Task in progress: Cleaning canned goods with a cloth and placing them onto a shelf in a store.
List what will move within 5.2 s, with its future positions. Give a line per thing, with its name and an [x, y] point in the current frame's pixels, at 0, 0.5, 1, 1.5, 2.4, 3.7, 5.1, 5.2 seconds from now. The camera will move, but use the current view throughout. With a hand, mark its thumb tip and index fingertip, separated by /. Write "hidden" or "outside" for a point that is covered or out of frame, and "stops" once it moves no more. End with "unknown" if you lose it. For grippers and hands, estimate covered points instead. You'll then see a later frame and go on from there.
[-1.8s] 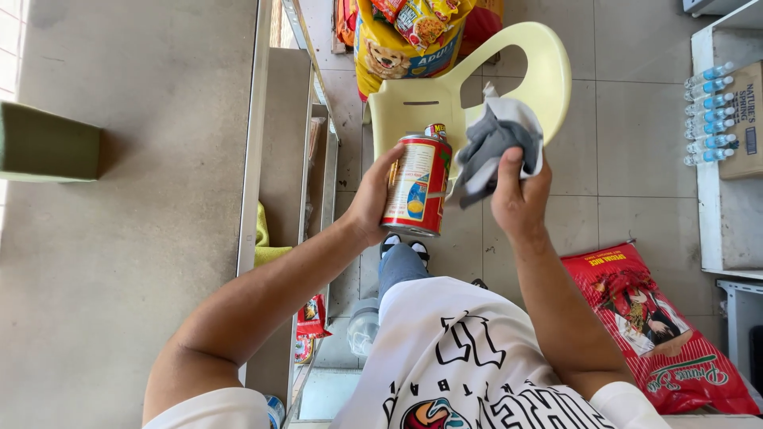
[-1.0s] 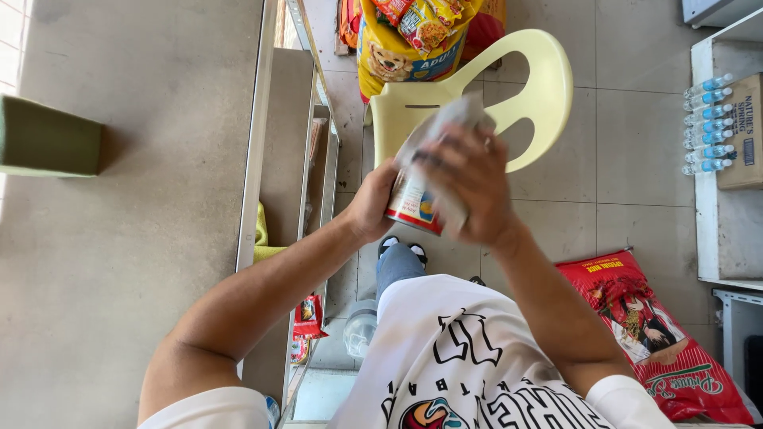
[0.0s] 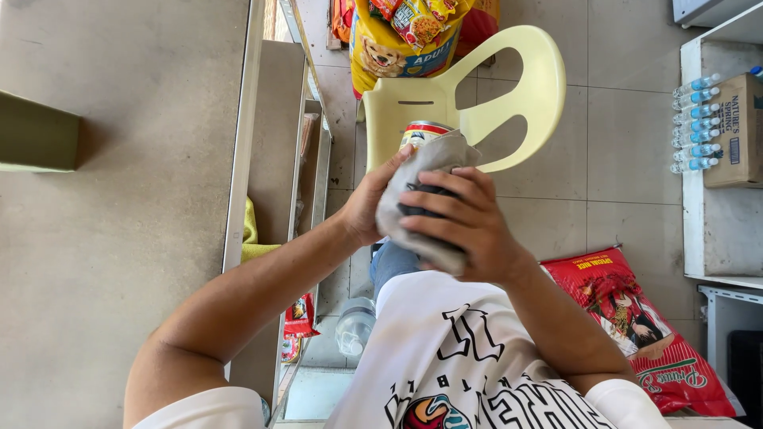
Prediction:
red cream corn can: [420, 149] [405, 169] [413, 179] [414, 165] [421, 193] [413, 191] [416, 184] [418, 182]
grey and white cloth: [427, 200] [430, 186] [441, 181] [505, 162] [451, 173] [454, 182] [505, 179] [501, 192]
left hand: [403, 142]/[431, 164] [394, 140]/[434, 160] [399, 143]/[435, 164] [373, 121]/[424, 149] [389, 137]/[434, 156] [385, 134]/[432, 166] [379, 132]/[423, 169] [382, 136]/[421, 170]
right hand: [422, 259]/[408, 213] [426, 240]/[400, 200] [434, 229]/[412, 189] [568, 140]/[544, 128] [440, 230]/[423, 174] [441, 222]/[415, 191] [565, 157]/[543, 133] [522, 207]/[502, 160]

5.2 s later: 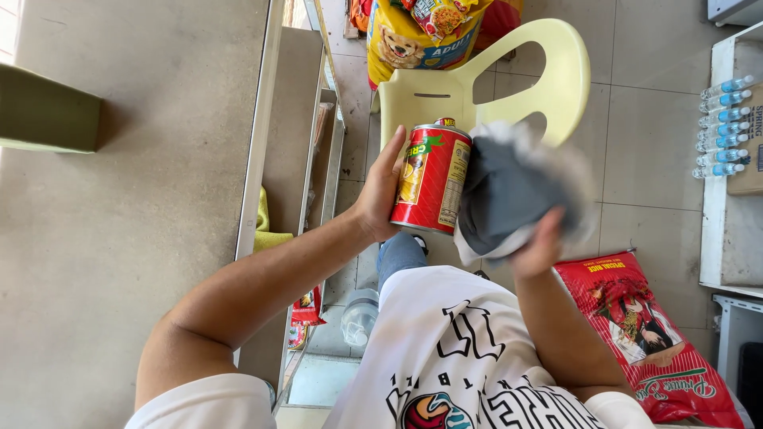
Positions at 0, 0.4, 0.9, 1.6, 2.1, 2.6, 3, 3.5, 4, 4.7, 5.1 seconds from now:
red cream corn can: [432, 179] [432, 197] [419, 189] [418, 177] [419, 194] [411, 182] [437, 199] [425, 161] [430, 186] [445, 190] [428, 169]
grey and white cloth: [519, 193] [482, 172] [460, 192] [539, 160] [460, 164] [436, 217] [530, 149] [439, 209] [469, 157] [526, 161] [567, 163]
left hand: [397, 129]/[435, 166] [413, 139]/[441, 179] [414, 130]/[447, 166] [387, 119]/[432, 160] [392, 114]/[442, 161] [396, 107]/[457, 161] [417, 144]/[442, 178] [408, 123]/[448, 155] [409, 134]/[444, 164] [428, 145]/[450, 173] [400, 132]/[439, 151]
right hand: [540, 210]/[521, 160] [467, 225]/[464, 157] [440, 236]/[437, 205] [606, 167]/[586, 137] [451, 234]/[428, 177] [421, 268]/[402, 235] [585, 117]/[558, 116] [433, 257]/[408, 219] [457, 217]/[439, 166] [587, 128]/[557, 119] [626, 157]/[607, 126]

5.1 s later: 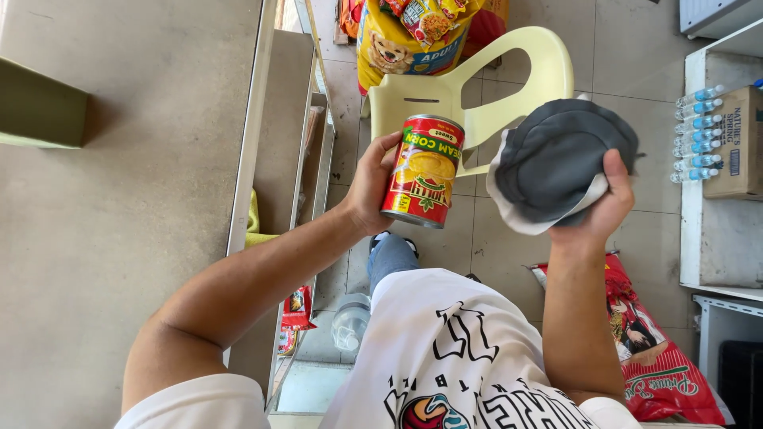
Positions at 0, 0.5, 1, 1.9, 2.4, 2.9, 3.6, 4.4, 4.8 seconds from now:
red cream corn can: [423, 170] [409, 180] [432, 157] [417, 193] [421, 182] [420, 182] [412, 173] [437, 179] [429, 173]
grey and white cloth: [560, 163] [442, 195] [424, 238] [455, 186] [435, 237] [525, 156] [440, 201] [474, 187] [462, 180]
left hand: [396, 133]/[435, 152] [413, 142]/[438, 167] [414, 141]/[438, 167] [408, 143]/[446, 167] [405, 142]/[444, 169] [410, 155]/[429, 172] [394, 138]/[446, 165] [461, 216]/[446, 143] [452, 211]/[442, 138]
right hand: [618, 157]/[598, 127] [427, 211]/[418, 185] [420, 259]/[403, 226] [437, 219]/[433, 184] [433, 263]/[416, 236] [570, 135]/[541, 118] [427, 229]/[412, 205] [473, 219]/[455, 170] [464, 218]/[443, 175]

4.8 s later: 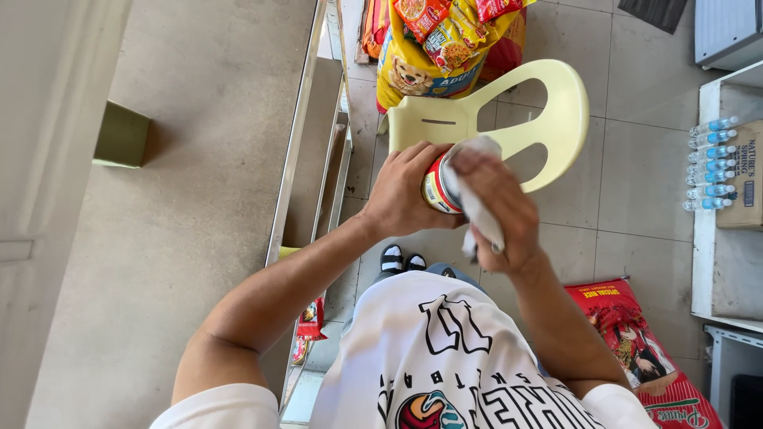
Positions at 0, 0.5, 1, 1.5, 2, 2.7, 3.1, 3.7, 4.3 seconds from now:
red cream corn can: [442, 182] [448, 160] [470, 163] [458, 174] [451, 181] [445, 176] [439, 172] [461, 166] [490, 239]
grey and white cloth: [475, 191] [461, 236] [528, 206] [495, 186] [488, 188] [487, 180] [479, 202] [572, 188] [492, 188]
left hand: [463, 220]/[456, 149] [462, 186]/[443, 130] [461, 211]/[446, 145] [450, 216]/[449, 153] [442, 215]/[447, 155] [447, 217]/[450, 155] [437, 217]/[437, 154] [458, 212]/[452, 155] [503, 262]/[483, 231]
right hand: [475, 227]/[456, 185] [506, 174]/[486, 169] [592, 190]/[568, 154] [495, 192]/[478, 152] [491, 205]/[462, 163] [484, 218]/[463, 170] [481, 227]/[454, 186] [586, 202]/[536, 144] [483, 148]/[476, 164]

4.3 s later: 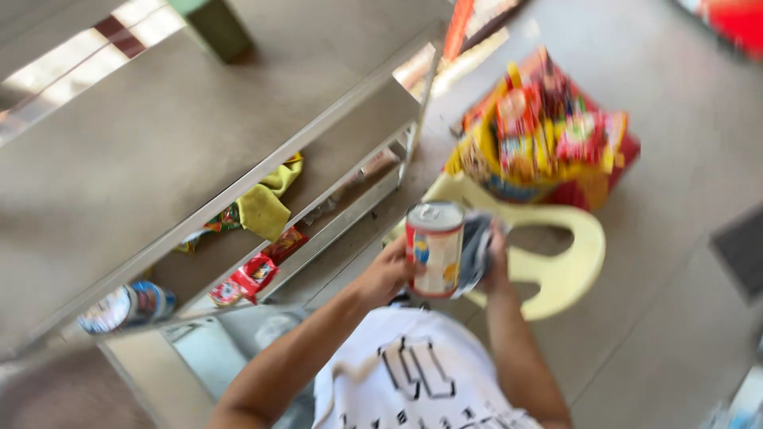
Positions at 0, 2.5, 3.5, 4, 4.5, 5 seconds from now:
red cream corn can: [434, 249] outside outside hidden hidden hidden
grey and white cloth: [479, 250] hidden hidden hidden [461, 260] [520, 303]
left hand: [430, 271]/[435, 241] outside outside unknown

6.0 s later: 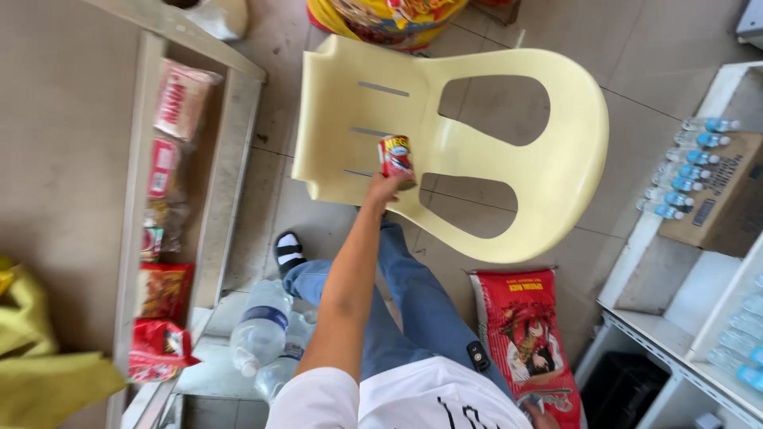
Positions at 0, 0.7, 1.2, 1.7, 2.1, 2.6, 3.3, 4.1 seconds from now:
grey and white cloth: [533, 411] [473, 369] hidden outside outside outside outside outside
red Mega sardines can: [397, 161] outside outside outside outside outside outside outside
left hand: [409, 173]/[402, 178] outside outside outside outside unknown
right hand: [525, 388]/[529, 395] [477, 354]/[487, 340] unknown

